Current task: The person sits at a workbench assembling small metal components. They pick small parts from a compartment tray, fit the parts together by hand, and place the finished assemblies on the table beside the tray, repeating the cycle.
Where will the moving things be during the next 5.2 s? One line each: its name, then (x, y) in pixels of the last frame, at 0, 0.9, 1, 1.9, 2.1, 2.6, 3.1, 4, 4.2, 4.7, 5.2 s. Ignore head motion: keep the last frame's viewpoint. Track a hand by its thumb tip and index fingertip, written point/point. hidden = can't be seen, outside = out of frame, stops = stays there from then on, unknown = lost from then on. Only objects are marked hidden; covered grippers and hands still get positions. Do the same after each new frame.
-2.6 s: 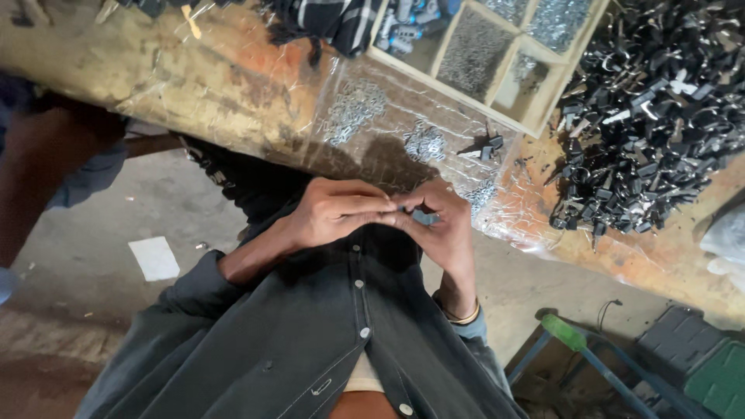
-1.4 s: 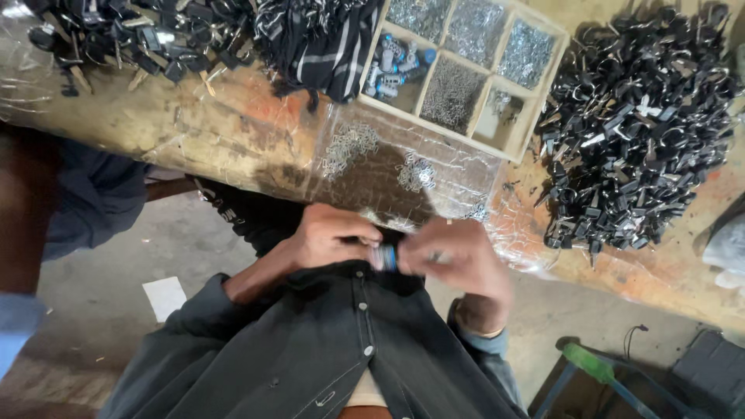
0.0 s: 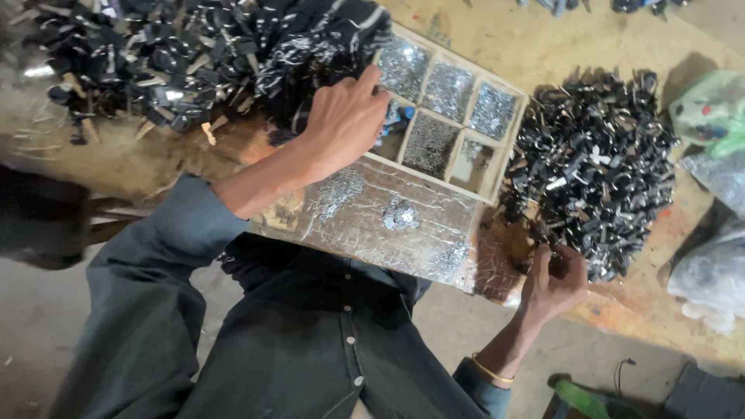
metal lock cylinder with blue cap: hidden (420, 124) (420, 123) (426, 97) (426, 99) (428, 101) (421, 107) (430, 103) (435, 103) (432, 100) (434, 106)
black-headed keys on a ring: (545, 241) (454, 206) (456, 200) stops
left hand: (371, 115)/(372, 103) (418, 130)/(424, 118) (417, 129)/(425, 115) (425, 107)/(427, 88) (424, 111)/(425, 92) (422, 114)/(424, 95) (419, 114)/(422, 100) (424, 114)/(426, 97) (427, 112)/(429, 97) (423, 109)/(425, 95) (427, 115)/(427, 100)
right hand: (547, 247)/(553, 247) (465, 194)/(467, 179) (456, 176)/(459, 164) (445, 101)/(439, 95) (443, 98)/(437, 93) (441, 104)/(446, 95) (431, 117)/(432, 97) (473, 96)/(477, 97) (477, 146)/(487, 156) (485, 82)/(497, 78) (449, 103)/(453, 100)

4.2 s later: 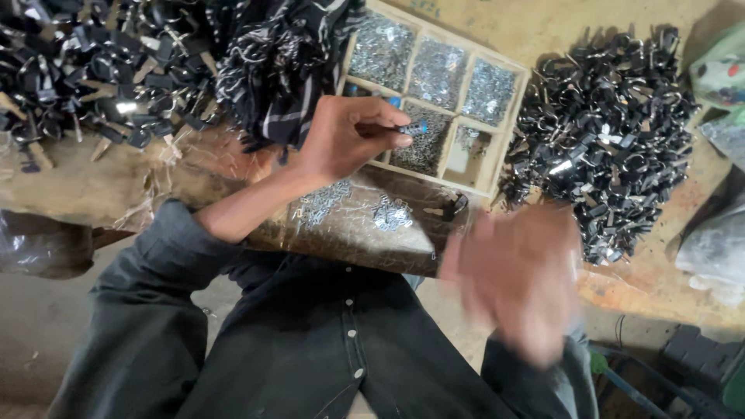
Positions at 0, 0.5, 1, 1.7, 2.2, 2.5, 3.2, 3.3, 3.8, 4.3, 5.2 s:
metal lock cylinder with blue cap: (413, 128) (409, 124) (412, 131) (404, 133) (396, 131) (403, 131) (407, 128) (407, 129) (403, 126) (404, 126) (394, 167)
left hand: (405, 140)/(406, 121) (400, 135)/(400, 117) (404, 142)/(404, 123) (397, 141)/(400, 122) (391, 138)/(393, 122) (390, 136)/(390, 125) (398, 134)/(398, 120) (397, 134)/(399, 120) (396, 131)/(395, 119) (395, 132)/(397, 119) (381, 171)/(379, 161)
right hand: (455, 239)/(468, 255) (469, 119)/(483, 116) (430, 127)/(435, 123) (416, 133)/(414, 124) (407, 136)/(407, 125) (413, 131)/(412, 117) (421, 125)/(419, 116) (420, 126)/(420, 115) (414, 129)/(414, 116) (416, 132)/(411, 115) (431, 248)/(435, 238)

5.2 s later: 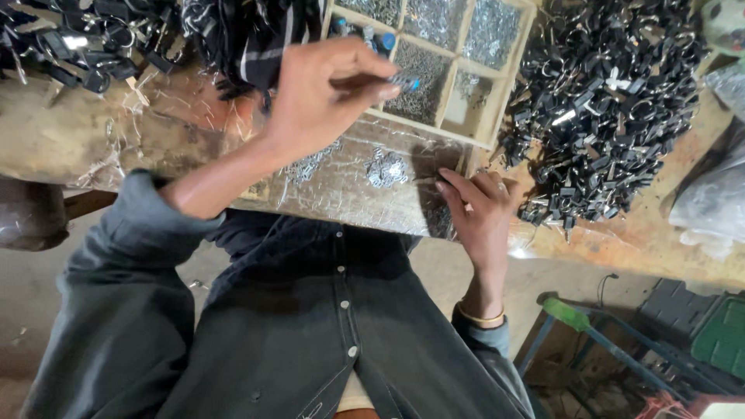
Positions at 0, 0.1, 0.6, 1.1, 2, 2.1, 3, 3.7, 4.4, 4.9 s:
metal lock cylinder with blue cap: (405, 84) (391, 109) (275, 184) (334, 217) (349, 221) (349, 219) (348, 218) (280, 207) (344, 215) (336, 217)
left hand: (389, 89)/(388, 76) (373, 113)/(373, 99) (266, 196)/(261, 175) (326, 228)/(323, 213) (341, 234)/(339, 219) (340, 232)/(338, 216) (340, 229)/(337, 215) (276, 221)/(266, 208) (336, 227)/(336, 210) (325, 229)/(325, 214)
right hand: (440, 189)/(445, 177) (433, 199)/(444, 193) (317, 201)/(335, 156) (357, 227)/(357, 220) (401, 227)/(410, 214) (409, 234)/(424, 220) (364, 224)/(380, 213) (307, 214)/(312, 189) (367, 225)/(359, 206) (350, 222)/(355, 208)

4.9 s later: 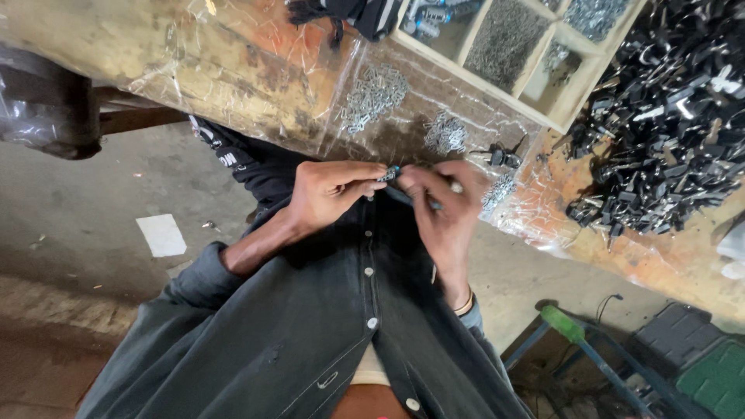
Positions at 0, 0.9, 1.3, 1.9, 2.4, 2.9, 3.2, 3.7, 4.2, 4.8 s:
metal lock cylinder with blue cap: (389, 175) (390, 172) (387, 173) (340, 145) (370, 163) (402, 177) (401, 173) (394, 171) (394, 173) (411, 193)
left hand: (375, 185)/(378, 169) (379, 183)/(381, 166) (369, 183)/(374, 170) (330, 161)/(327, 142) (354, 175)/(357, 160) (385, 186)/(391, 171) (385, 184)/(389, 173) (382, 183)/(386, 166) (383, 187)/(384, 169) (390, 201)/(399, 192)
right hand: (403, 182)/(413, 168) (398, 200)/(404, 193) (384, 186)/(404, 175) (357, 185)/(382, 140) (393, 187)/(400, 184) (406, 189)/(424, 168) (407, 192)/(412, 181) (425, 204)/(464, 173) (410, 194)/(414, 191) (401, 208)/(417, 190)

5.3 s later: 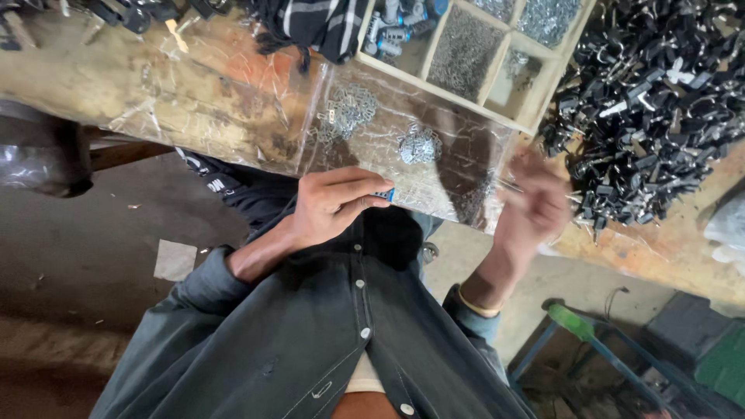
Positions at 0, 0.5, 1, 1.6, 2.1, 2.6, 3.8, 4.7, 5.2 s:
black-headed keys on a ring: (517, 186) (420, 208) (564, 143) hidden hidden hidden hidden hidden hidden
black-headed keys on a ring: hidden hidden hidden (594, 172) (510, 155) (497, 145) (502, 104) stops
left hand: (380, 198)/(388, 183) (384, 206)/(388, 189) (385, 237)/(392, 208) (395, 108)/(401, 85) (410, 11)/outside (422, 13)/outside (480, 2)/outside (476, 2)/outside (477, 6)/outside
right hand: (499, 180)/(519, 183) (400, 204)/(410, 189) (556, 116)/(577, 92) (598, 175)/(602, 169) (508, 154)/(523, 148) (510, 132)/(521, 139) outside outside (490, 13)/outside

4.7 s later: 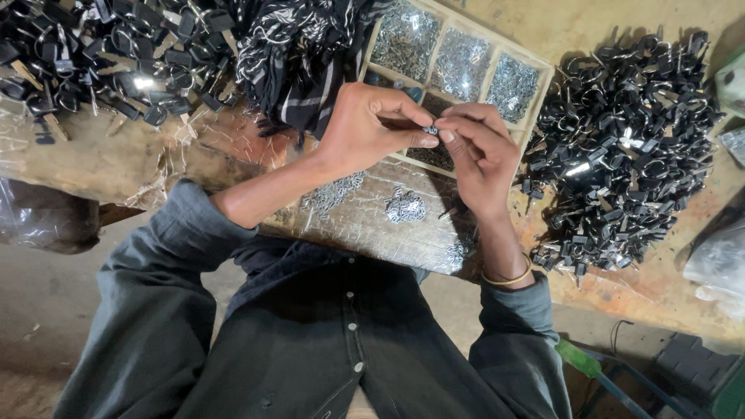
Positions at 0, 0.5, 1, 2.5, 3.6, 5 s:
right hand: (442, 133)/(441, 124) (445, 135)/(450, 123) (458, 122)/(467, 123) (451, 128)/(453, 118) (454, 119)/(460, 117) (451, 128)/(457, 123)

